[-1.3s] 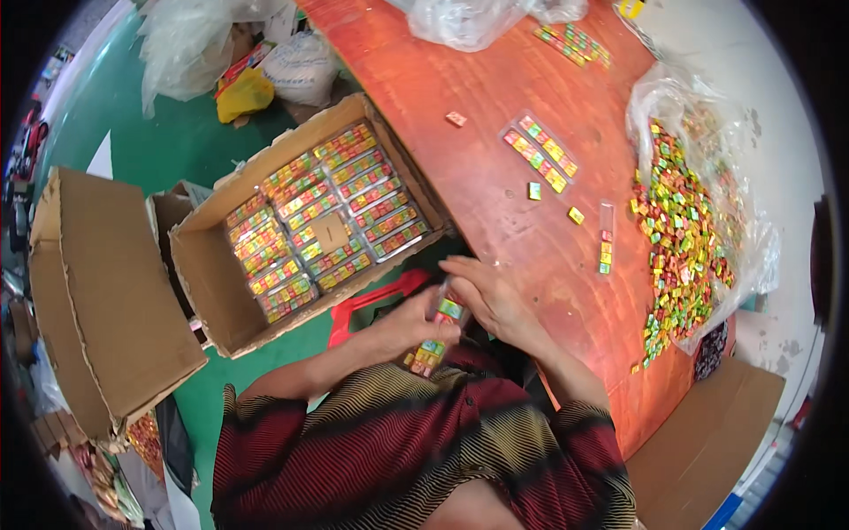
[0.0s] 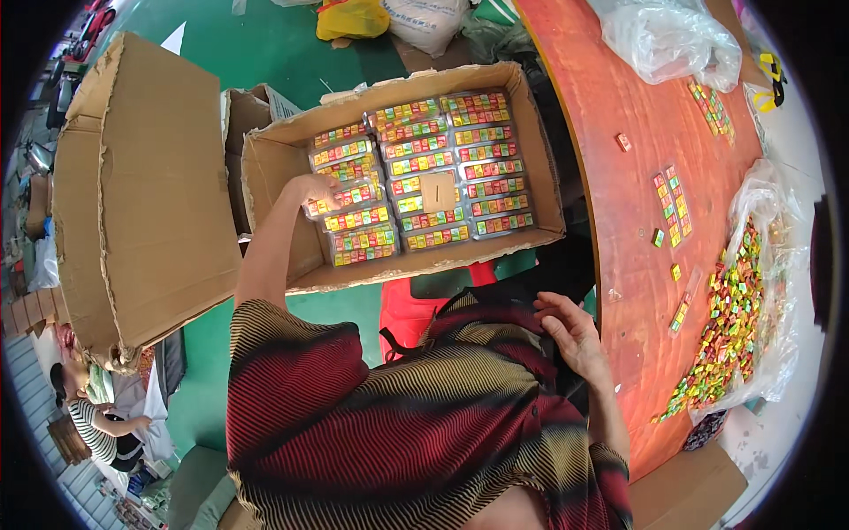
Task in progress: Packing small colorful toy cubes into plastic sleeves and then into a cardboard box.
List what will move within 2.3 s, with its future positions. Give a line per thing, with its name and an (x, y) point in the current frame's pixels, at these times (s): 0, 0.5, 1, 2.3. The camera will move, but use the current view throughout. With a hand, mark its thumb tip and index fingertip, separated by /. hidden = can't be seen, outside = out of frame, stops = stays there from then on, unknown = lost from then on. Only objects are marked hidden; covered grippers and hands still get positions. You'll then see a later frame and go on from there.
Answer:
left hand: (342, 213)/(342, 195) (349, 214)/(348, 201) (363, 210)/(354, 181) (609, 199)/(618, 189)
right hand: (545, 321)/(542, 298) (538, 323)/(535, 302) (533, 327)/(531, 308) (677, 201)/(676, 200)

